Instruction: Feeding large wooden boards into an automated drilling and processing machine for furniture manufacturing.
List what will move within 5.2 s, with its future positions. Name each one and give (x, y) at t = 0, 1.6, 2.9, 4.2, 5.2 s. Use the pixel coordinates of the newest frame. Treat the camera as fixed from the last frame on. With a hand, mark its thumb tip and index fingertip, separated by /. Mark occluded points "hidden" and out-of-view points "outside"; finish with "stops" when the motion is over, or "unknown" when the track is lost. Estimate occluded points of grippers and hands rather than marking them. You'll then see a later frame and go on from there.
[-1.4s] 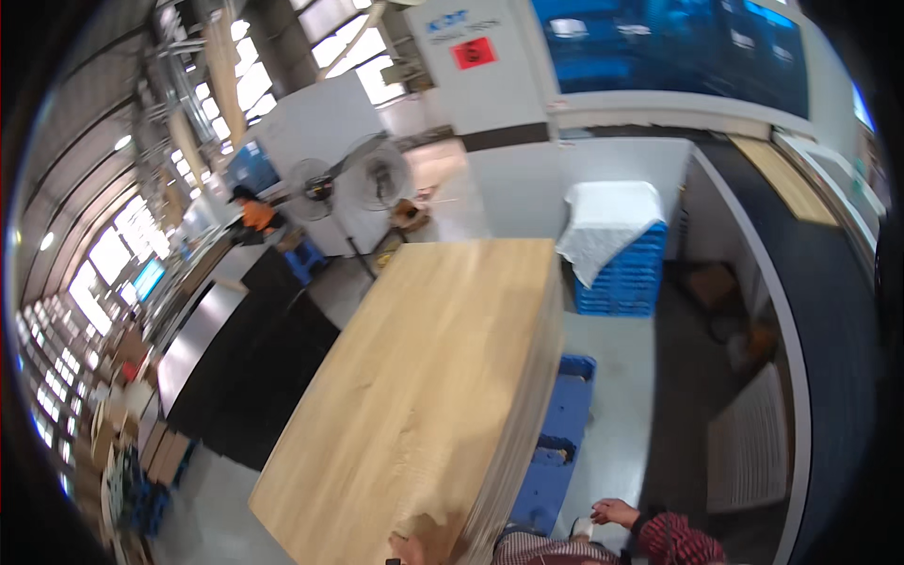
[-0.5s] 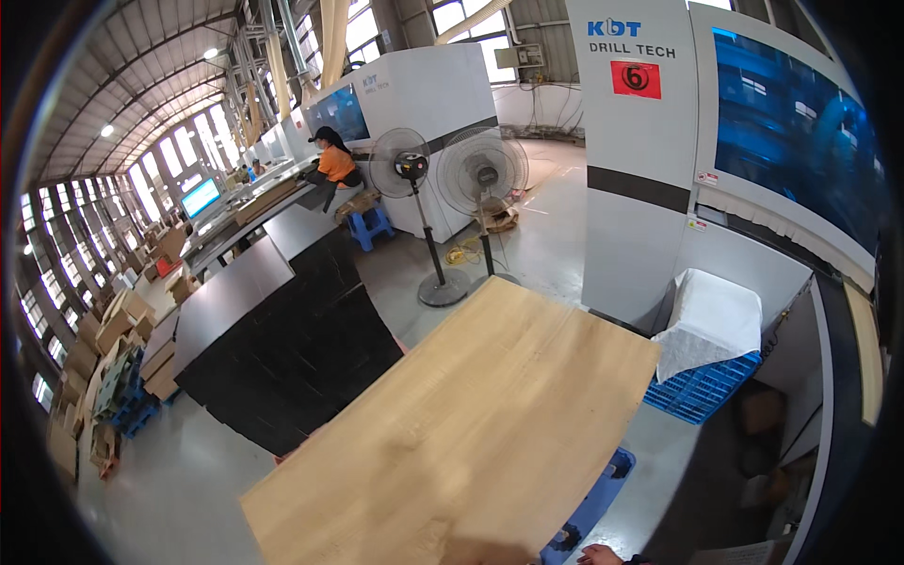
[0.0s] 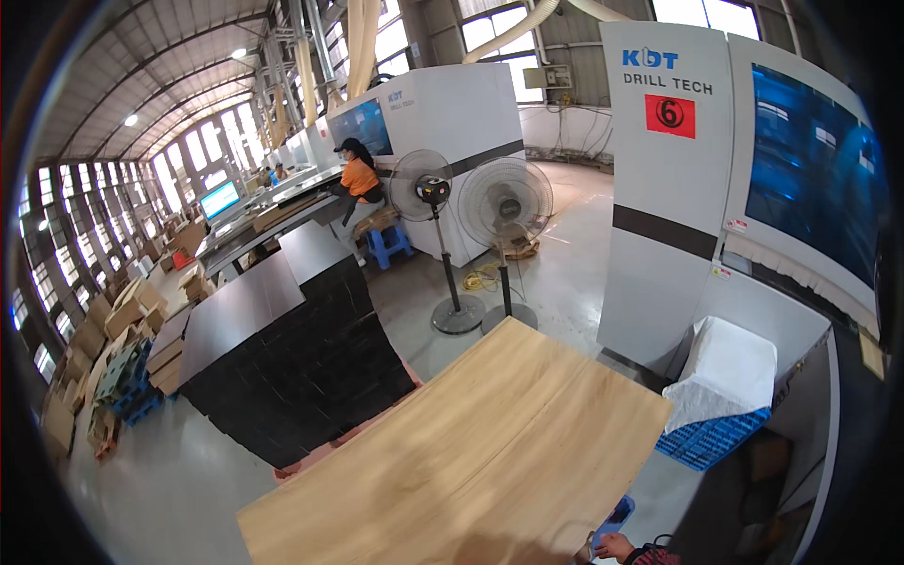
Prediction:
left hand: outside/(485, 549) (537, 552)/(522, 540) (560, 559)/(559, 557) unknown
right hand: (593, 551)/(588, 546) (611, 506)/(612, 507) outside outside unknown

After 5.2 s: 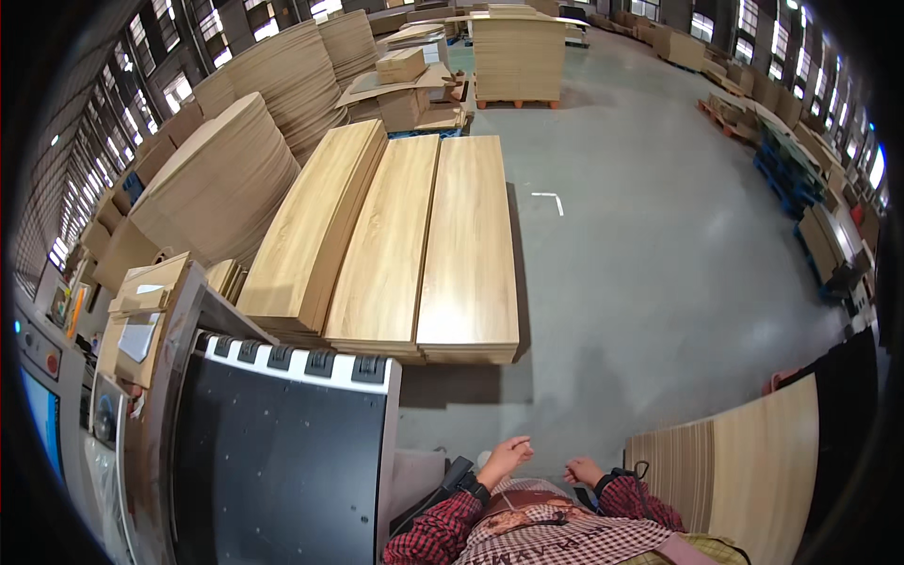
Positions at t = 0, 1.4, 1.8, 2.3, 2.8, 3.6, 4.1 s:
long light-oak board: (314, 219) (314, 219) (306, 210) (316, 208) (303, 210) (327, 211) (365, 188)
left hand: (525, 444)/(528, 439) (335, 336)/(335, 337) (300, 334)/(299, 340) (350, 318)/(355, 319) (355, 308)/(359, 308) (360, 299)/(343, 301) (425, 274)/(400, 262)
right hand: (568, 463)/(565, 469) (490, 294)/(490, 302) (454, 293)/(455, 301) (387, 271)/(391, 279) (353, 287)/(355, 294) (383, 277)/(387, 282) (455, 220)/(458, 224)

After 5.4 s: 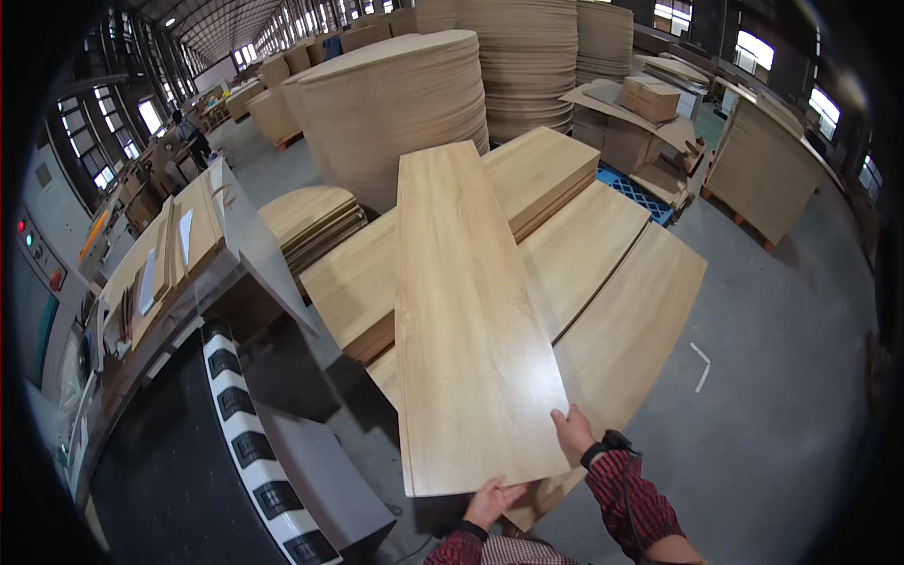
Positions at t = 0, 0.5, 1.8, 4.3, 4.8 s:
long light-oak board: (466, 311) (433, 320) hidden (470, 271) (470, 271)
left hand: (501, 479)/(516, 476) (425, 479)/(436, 473) outside (116, 531)/(114, 525) (118, 531)/(118, 525)
right hand: (560, 415)/(570, 412) (519, 505)/(519, 496) outside unknown

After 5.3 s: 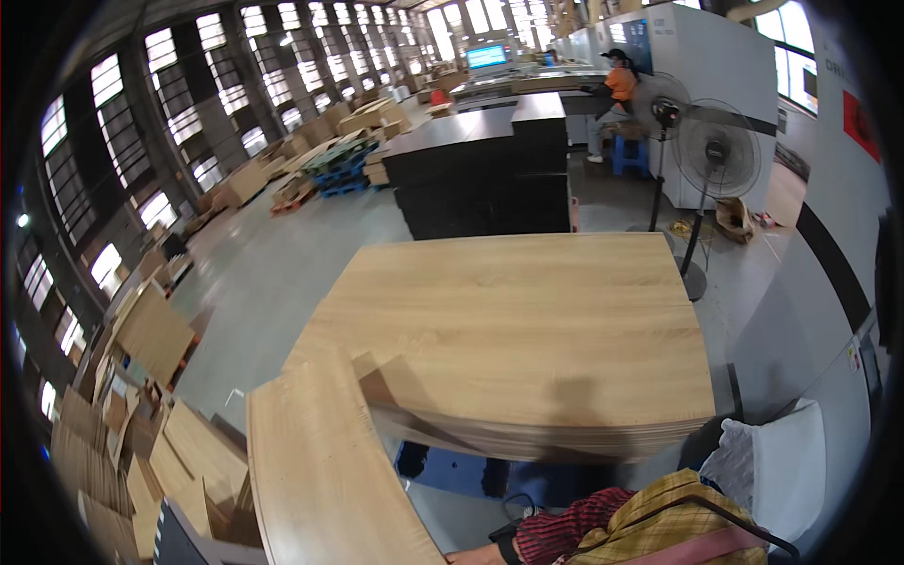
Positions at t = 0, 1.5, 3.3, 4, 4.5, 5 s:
long light-oak board with drilled holes: (322, 487) (570, 361) (570, 361) (472, 378) (463, 379) (453, 375)
right hand: outside (495, 430)/(486, 446) (394, 428)/(390, 441) (407, 380)/(407, 388) (375, 380)/(378, 382) (350, 394)/(354, 399)

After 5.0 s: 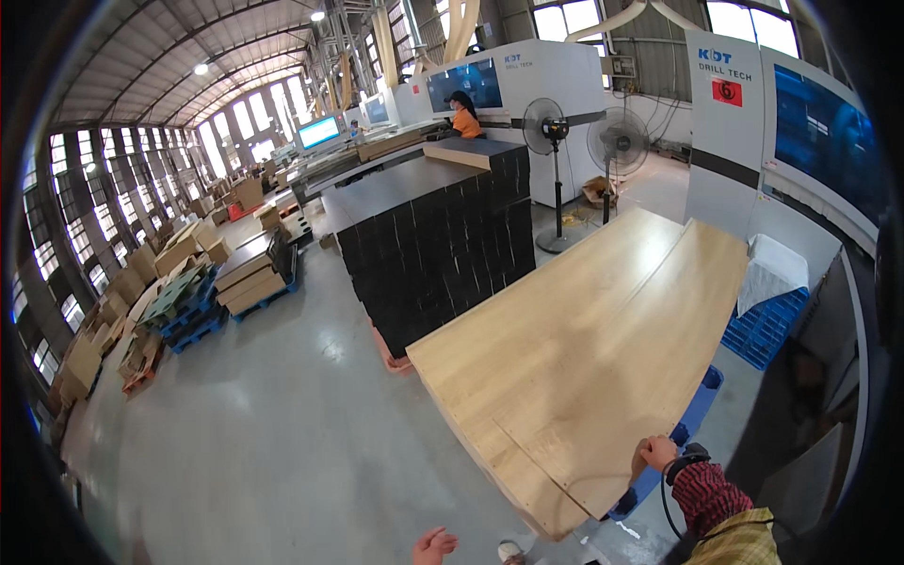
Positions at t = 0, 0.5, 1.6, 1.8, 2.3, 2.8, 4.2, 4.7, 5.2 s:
long light-oak board with drilled holes: (657, 360) (645, 366) (669, 357) (656, 349) (634, 328) (571, 318) (472, 316) (476, 318) (451, 317)
left hand: (440, 536)/(445, 529) (433, 485)/(442, 486) (487, 392)/(494, 392) (504, 381)/(510, 377) (514, 372)/(511, 376) (445, 368)/(442, 375) (375, 389)/(379, 392) (458, 348)/(451, 359) (405, 361)/(401, 370)
right hand: (643, 451)/(649, 449) (645, 454)/(654, 450) (648, 486)/(649, 489) (628, 467)/(632, 470) (597, 466)/(597, 469) (496, 459)/(496, 465) (345, 432)/(348, 418) (349, 400)/(347, 390) (348, 413)/(345, 402)

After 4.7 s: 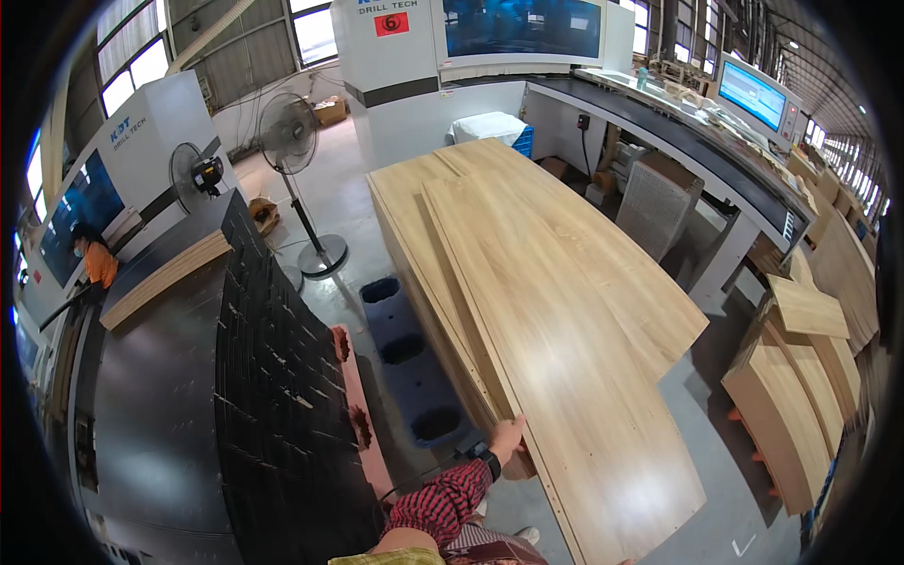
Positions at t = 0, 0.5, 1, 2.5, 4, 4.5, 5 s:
long light-oak board with drilled holes: (558, 353) (551, 389) (524, 322) (540, 312) (616, 220) hidden hidden
left hand: (520, 416)/(522, 431) (519, 492)/(524, 501) (485, 419)/(478, 413) (482, 410)/(486, 408) (684, 327)/(673, 325) (692, 322)/(688, 321) (743, 325)/(739, 328)
right hand: (613, 536)/(587, 550) (618, 537)/(594, 552) (607, 524)/(585, 540) (553, 453)/(543, 473) (722, 451)/(716, 457) (766, 386)/(763, 389) (782, 350)/(780, 360)

